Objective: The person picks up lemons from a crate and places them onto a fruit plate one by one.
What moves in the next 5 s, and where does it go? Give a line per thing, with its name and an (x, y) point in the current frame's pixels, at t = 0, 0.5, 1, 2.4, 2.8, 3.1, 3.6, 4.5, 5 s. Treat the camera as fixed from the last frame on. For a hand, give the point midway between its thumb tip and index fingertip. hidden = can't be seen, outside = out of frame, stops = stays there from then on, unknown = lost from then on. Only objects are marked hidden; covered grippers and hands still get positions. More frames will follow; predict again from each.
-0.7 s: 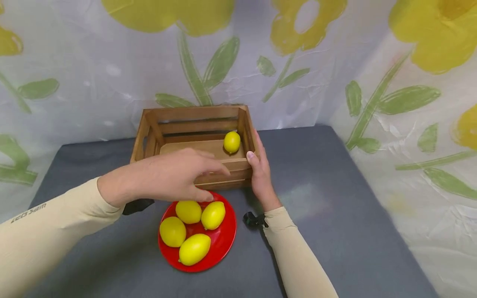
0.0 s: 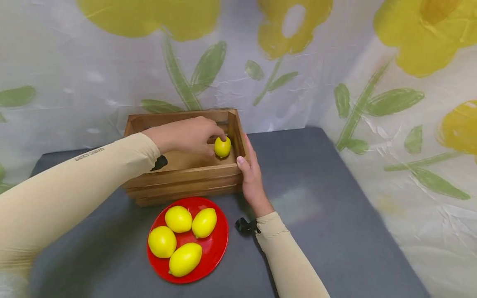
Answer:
yellow lemon: (222, 147) (223, 147) (225, 148) (220, 146) (209, 145) (202, 145) (196, 157) (213, 234) (221, 245)
left hand: (215, 147) (219, 146) (222, 148) (218, 150) (208, 152) (203, 152) (198, 164) (210, 241) (218, 250)

